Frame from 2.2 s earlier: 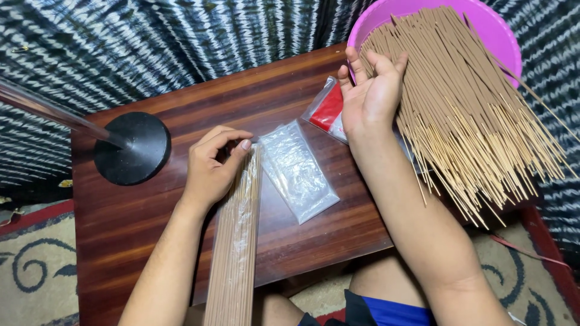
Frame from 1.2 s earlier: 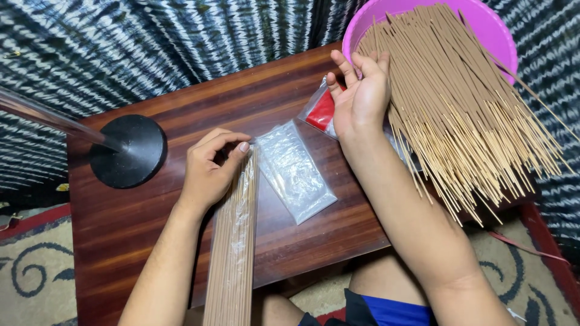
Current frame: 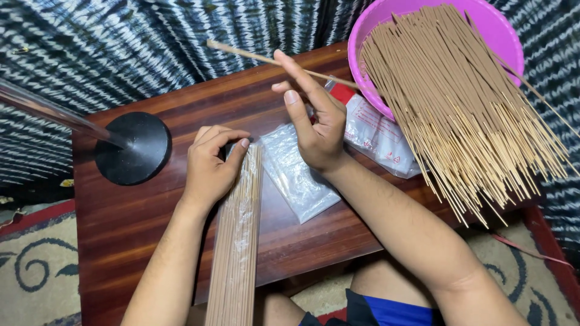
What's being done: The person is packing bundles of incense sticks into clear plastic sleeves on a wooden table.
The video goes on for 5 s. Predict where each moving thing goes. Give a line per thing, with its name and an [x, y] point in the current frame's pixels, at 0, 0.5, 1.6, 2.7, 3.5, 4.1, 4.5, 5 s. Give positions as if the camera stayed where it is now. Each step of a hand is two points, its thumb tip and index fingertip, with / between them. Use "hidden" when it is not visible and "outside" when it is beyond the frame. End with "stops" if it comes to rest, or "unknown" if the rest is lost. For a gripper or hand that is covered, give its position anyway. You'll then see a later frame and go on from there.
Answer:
single brown incense stick: [304, 71] [311, 62] [280, 73] [262, 92] [268, 109] [264, 127] stops
right hand: [289, 97]/[290, 59] [283, 83]/[281, 76] [259, 111]/[265, 95] [259, 114]/[270, 62] [274, 98]/[290, 47] [270, 112]/[280, 52] [272, 114]/[285, 47] [272, 116]/[284, 47]

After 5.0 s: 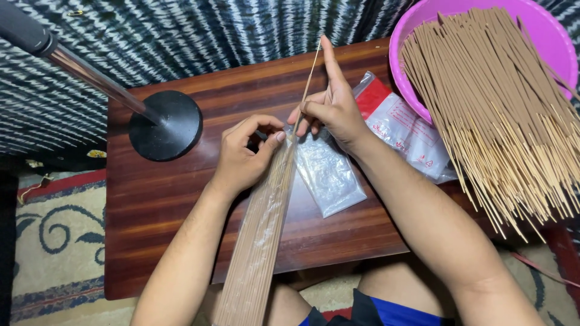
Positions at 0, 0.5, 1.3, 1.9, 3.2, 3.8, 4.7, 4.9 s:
single brown incense stick: [298, 118] [295, 126] [288, 138] hidden hidden hidden hidden hidden
left hand: [282, 137]/[282, 127] [282, 138]/[283, 128] [282, 133]/[282, 127] [276, 126]/[277, 123] [275, 124]/[276, 122] [275, 124]/[275, 123] [281, 127]/[279, 124] [282, 128]/[281, 126]
right hand: [308, 107]/[328, 37] [308, 93]/[323, 45] [300, 89]/[304, 82] [283, 126]/[282, 117] [280, 136]/[277, 142] [279, 135]/[276, 142] [277, 136]/[289, 156] [277, 140]/[290, 158]

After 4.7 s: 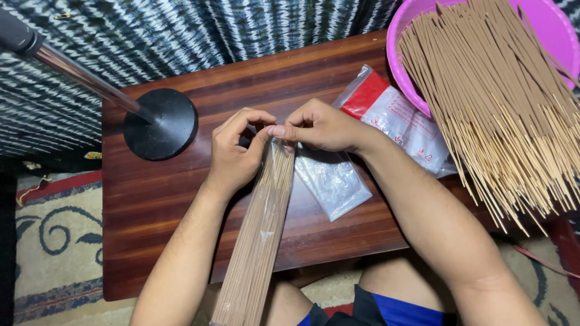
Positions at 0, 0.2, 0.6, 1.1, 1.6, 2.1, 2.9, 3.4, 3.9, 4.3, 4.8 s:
clear plastic sleeve filled with incense sticks: [257, 231] [258, 231] [256, 233] [254, 234] [255, 235] [256, 236] [254, 237] [252, 234] [247, 243] [244, 253] [244, 256]
thin bamboo sliver: hidden hidden hidden hidden hidden hidden hidden [287, 142] [284, 132] [280, 120] [281, 125]
left hand: [276, 123]/[274, 120] [277, 125]/[276, 122] [279, 126]/[276, 123] [278, 125]/[276, 122] [289, 151]/[276, 135] [288, 159]/[276, 148] [288, 153]/[281, 141] [284, 148]/[282, 138] [285, 151]/[282, 138] [285, 151]/[285, 141] [286, 152]/[286, 145]
right hand: [273, 133]/[286, 153] [273, 137]/[286, 154] [278, 138]/[294, 159] [276, 129]/[289, 149] [286, 141]/[280, 135] [292, 151]/[287, 140] [289, 137]/[282, 119] [285, 134]/[285, 127] [289, 117]/[286, 111] [302, 92]/[303, 76] [286, 124]/[278, 113]

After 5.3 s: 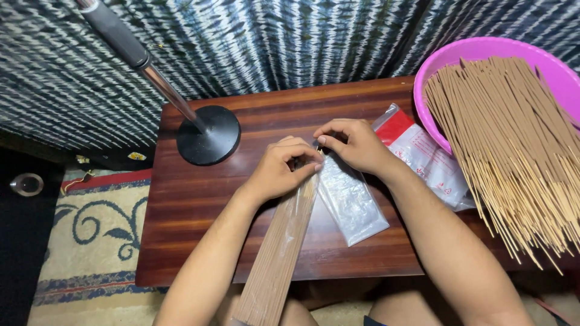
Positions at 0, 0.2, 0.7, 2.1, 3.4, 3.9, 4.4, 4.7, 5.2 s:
clear plastic sleeve filled with incense sticks: [281, 243] [283, 241] [283, 240] [300, 227] stops
thin bamboo sliver: [318, 148] [318, 149] [318, 148] [504, 96] hidden hidden hidden hidden hidden
single brown incense stick: hidden hidden hidden hidden hidden hidden [540, 247] [547, 246] [512, 285]
left hand: [318, 167]/[320, 162] [318, 171]/[322, 169] [316, 171]/[321, 168] [268, 135]/[283, 141] [281, 127]/[289, 119] [377, 178]/[395, 174] [515, 244]/[530, 243] [509, 249]/[527, 246] [502, 253]/[541, 233]
right hand: [322, 141]/[317, 140] [321, 147]/[317, 144] [323, 146]/[320, 144] [532, 119]/[549, 112] [579, 248]/[574, 232] [549, 268]/[557, 262] [550, 254]/[549, 257] [567, 250]/[559, 252] outside

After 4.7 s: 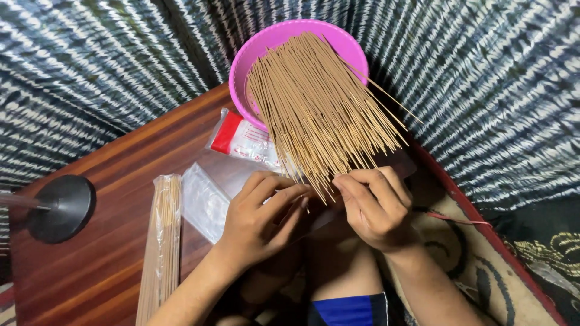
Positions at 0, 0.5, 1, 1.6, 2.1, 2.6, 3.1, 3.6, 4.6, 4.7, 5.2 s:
single brown incense stick: [327, 177] [313, 223] [215, 265] [174, 207] [180, 188] [177, 199] [183, 202] [189, 210] [205, 229] [204, 229] [209, 214]
left hand: [304, 195]/[309, 187] [306, 200]/[306, 173] [185, 190]/[181, 178] [144, 169]/[129, 149] [136, 165]/[130, 152] [129, 165]/[107, 149] [137, 168]/[110, 147] [142, 168]/[113, 148] [126, 164]/[135, 163] [128, 164]/[138, 162] [117, 163]/[130, 165]
right hand: [340, 174]/[337, 178] [345, 307]/[349, 321] outside [164, 205]/[165, 201] [175, 193]/[175, 186] [175, 206]/[175, 208] [175, 202]/[170, 197] [177, 204]/[179, 204] [177, 212]/[184, 215] [176, 210]/[182, 213] [173, 204]/[180, 206]

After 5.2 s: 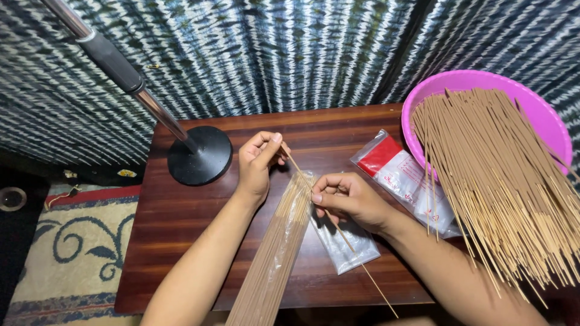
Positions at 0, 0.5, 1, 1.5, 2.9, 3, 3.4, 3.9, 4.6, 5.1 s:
single brown incense stick: [335, 224] [302, 206] [319, 196] [298, 191] [297, 151] [297, 151] [298, 153] [295, 148] [309, 194] [266, 152]
left hand: [277, 136]/[282, 141] [240, 123]/[247, 127] [243, 125]/[250, 129] [264, 136]/[260, 124] [302, 156]/[293, 128] [301, 156]/[292, 127] [303, 156]/[300, 134] [293, 152]/[297, 130] [318, 172]/[318, 168] [304, 163]/[304, 153]
right hand: [314, 199]/[314, 202] [318, 238]/[317, 230] [327, 219]/[318, 206] [312, 222]/[304, 211] [306, 234]/[307, 226] [306, 234]/[306, 226] [305, 234]/[305, 226] [305, 227]/[298, 216] [334, 165]/[339, 134] [320, 171]/[320, 163]

